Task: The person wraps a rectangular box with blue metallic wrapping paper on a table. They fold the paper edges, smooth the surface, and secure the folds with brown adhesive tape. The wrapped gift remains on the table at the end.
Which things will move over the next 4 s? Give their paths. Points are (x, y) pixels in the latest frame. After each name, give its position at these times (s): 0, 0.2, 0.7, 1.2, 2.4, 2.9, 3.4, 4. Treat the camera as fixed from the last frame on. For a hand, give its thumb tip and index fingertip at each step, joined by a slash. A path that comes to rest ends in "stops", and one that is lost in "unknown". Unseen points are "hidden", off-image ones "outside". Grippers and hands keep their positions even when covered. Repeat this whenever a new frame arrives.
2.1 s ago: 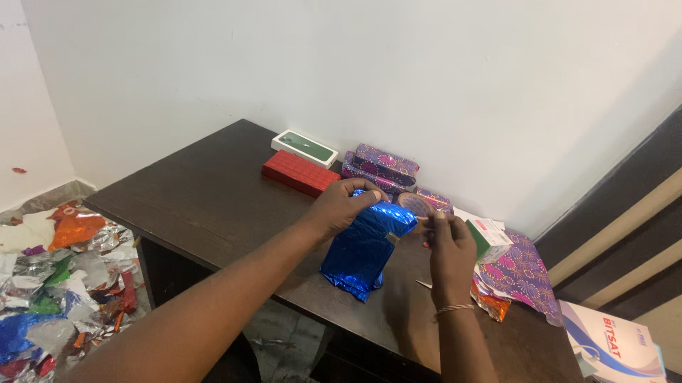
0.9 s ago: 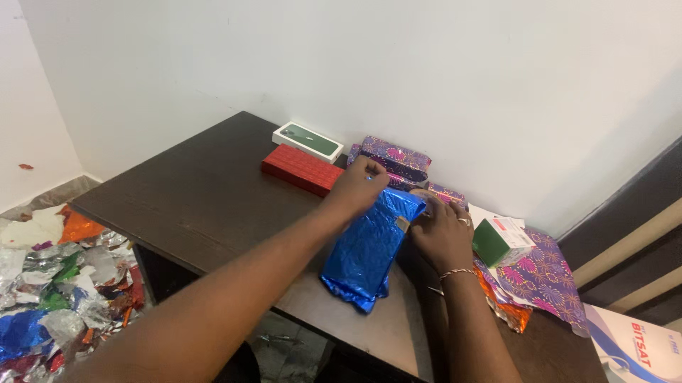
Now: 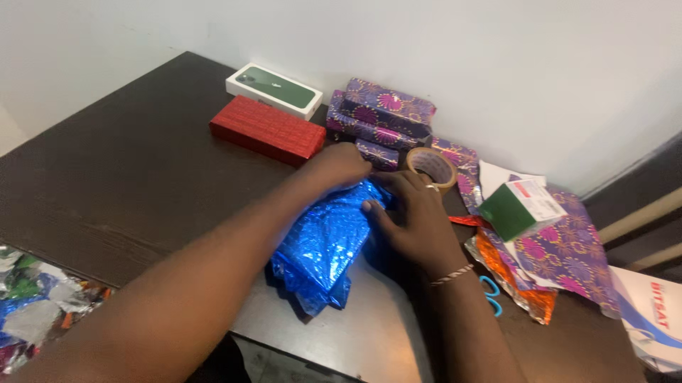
box wrapped in blue metallic paper: (328, 240) (332, 249) (331, 245) (330, 256) (325, 259) (333, 257) (326, 260) (325, 262)
roll of brown adhesive tape: (430, 169) (430, 169) (430, 169) (430, 169) (424, 176) (424, 180) (417, 183) (413, 184)
left hand: (369, 168)/(360, 173) (373, 166)/(361, 168) (368, 152)/(367, 162) (392, 172)/(377, 180) (386, 193)/(369, 195) (391, 198)/(397, 149) (393, 193)/(394, 181) (395, 210)/(392, 184)
right hand: (365, 205)/(377, 176) (369, 212)/(386, 170) (370, 217)/(396, 164) (369, 222)/(393, 171) (427, 188)/(436, 170) (455, 182)/(446, 181) (445, 190)/(436, 181) (427, 198)/(445, 173)

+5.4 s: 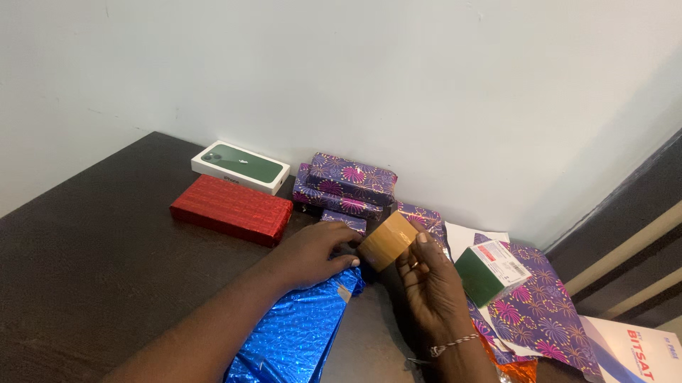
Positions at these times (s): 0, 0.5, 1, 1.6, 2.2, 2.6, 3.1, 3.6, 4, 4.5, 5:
roll of brown adhesive tape: (387, 240) (382, 242) (381, 240) (379, 238) (378, 240) (379, 242) (380, 241) (377, 240) stops
right hand: (422, 235)/(412, 225) (405, 239)/(411, 227) (383, 246)/(393, 241) (387, 242)/(397, 243) (386, 247)/(398, 222) (386, 244)/(399, 224) (392, 242)/(403, 223) (384, 246)/(393, 221) (389, 244)/(392, 228) stops

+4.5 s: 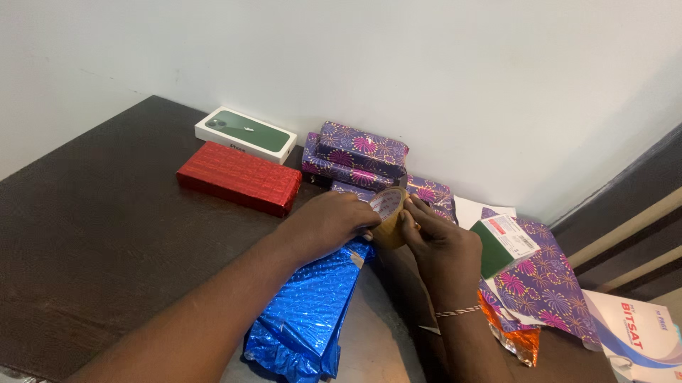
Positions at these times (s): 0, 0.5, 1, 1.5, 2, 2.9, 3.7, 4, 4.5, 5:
left hand: (368, 231)/(373, 225) (368, 232)/(372, 226) (370, 234)/(374, 227) (370, 234)/(375, 226) (373, 250)/(374, 236) stops
right hand: (403, 217)/(408, 201) (400, 220)/(407, 204) (405, 213)/(412, 202) (408, 227)/(414, 213) (417, 225)/(406, 221) (403, 227)/(395, 221) (407, 226)/(395, 216) (410, 223)/(394, 214) (406, 223)/(396, 212) (408, 229)/(395, 218)

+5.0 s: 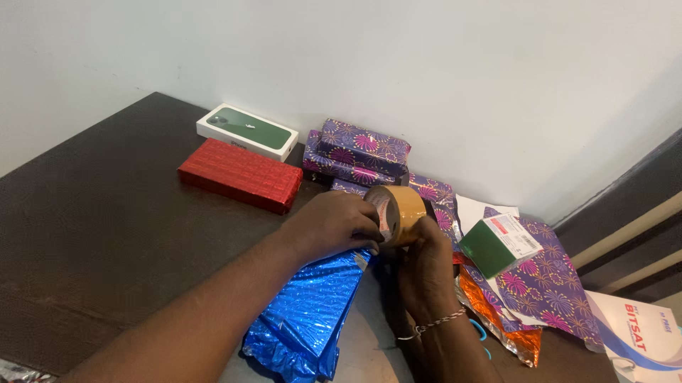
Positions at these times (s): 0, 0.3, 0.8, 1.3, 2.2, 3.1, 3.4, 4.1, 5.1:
roll of brown adhesive tape: (394, 214) (393, 211) (394, 213) (395, 213) (378, 208) (378, 205) (379, 201) (380, 196) (378, 202)
left hand: (374, 249)/(378, 236) (372, 249)/(379, 236) (373, 246)/(378, 237) (374, 244)/(381, 233) (371, 245)/(369, 236) (371, 243)/(371, 233) (373, 239)/(371, 229) (373, 228)/(373, 216) (375, 235)/(371, 217)
right hand: (409, 226)/(396, 215) (409, 218)/(396, 208) (406, 219)/(396, 210) (399, 232)/(391, 211) (389, 218)/(381, 211) (396, 215)/(401, 195) (390, 223)/(393, 211) (385, 219)/(395, 211) (397, 215)/(399, 207)

